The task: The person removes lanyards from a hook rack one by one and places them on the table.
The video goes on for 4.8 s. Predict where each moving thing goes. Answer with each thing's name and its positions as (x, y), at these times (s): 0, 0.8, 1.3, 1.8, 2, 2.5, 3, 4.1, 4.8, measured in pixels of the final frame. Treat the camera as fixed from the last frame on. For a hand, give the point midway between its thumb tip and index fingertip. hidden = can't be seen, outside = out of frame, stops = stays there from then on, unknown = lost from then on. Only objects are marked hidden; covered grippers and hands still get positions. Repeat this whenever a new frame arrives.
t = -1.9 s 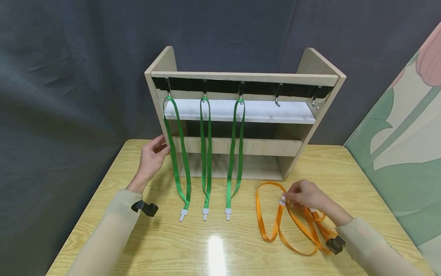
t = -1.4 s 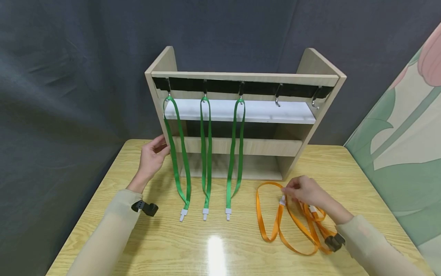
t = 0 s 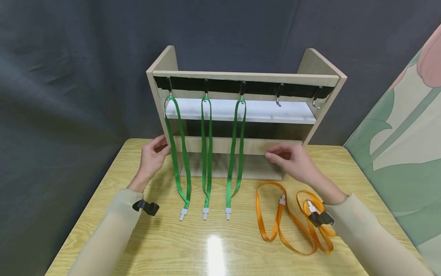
green lanyard with white clip: (238, 153) (238, 153) (238, 153) (238, 153) (238, 153) (238, 153) (238, 153) (241, 150) (245, 134)
right hand: (272, 156) (257, 124) (253, 113) (248, 109) (247, 109) (246, 107) (248, 106) (251, 93) (259, 75)

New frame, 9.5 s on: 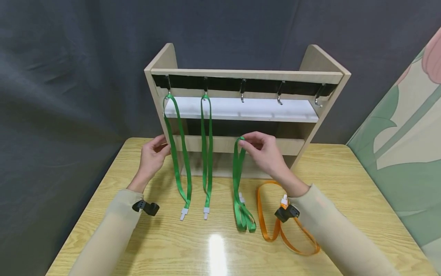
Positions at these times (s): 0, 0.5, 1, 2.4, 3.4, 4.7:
green lanyard with white clip: (237, 189) (240, 191) (240, 196) (242, 207) stops
right hand: (245, 141) (247, 144) (248, 156) (249, 208) (251, 214) (228, 140)

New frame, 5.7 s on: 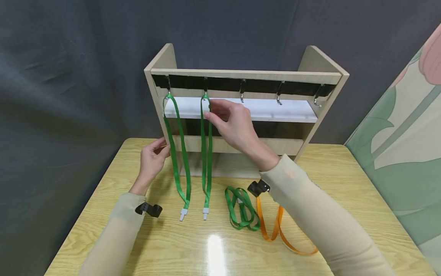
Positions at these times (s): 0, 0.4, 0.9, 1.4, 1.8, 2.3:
green lanyard with white clip: (207, 153) (208, 153) (208, 154) (208, 153) (207, 149) (207, 140)
right hand: (211, 108) (210, 106) (211, 104) (209, 101) (207, 92) (210, 80)

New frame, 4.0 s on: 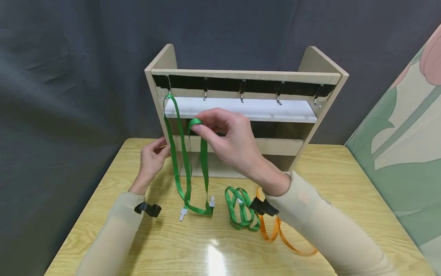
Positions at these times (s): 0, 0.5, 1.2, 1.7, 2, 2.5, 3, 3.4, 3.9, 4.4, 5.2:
green lanyard with white clip: (198, 170) (205, 179) (212, 188) (214, 187) (213, 184) (213, 185) (215, 191) (213, 197) (211, 203) stops
right hand: (198, 125) (208, 135) (221, 140) (226, 142) (226, 139) (223, 140) (223, 151) (219, 169) (220, 193) (224, 203) (227, 204)

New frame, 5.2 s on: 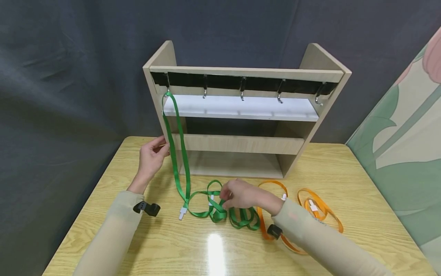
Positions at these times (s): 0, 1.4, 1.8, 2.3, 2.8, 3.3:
right hand: (227, 204) (202, 143) (189, 117) (174, 107) (171, 103) (165, 104)

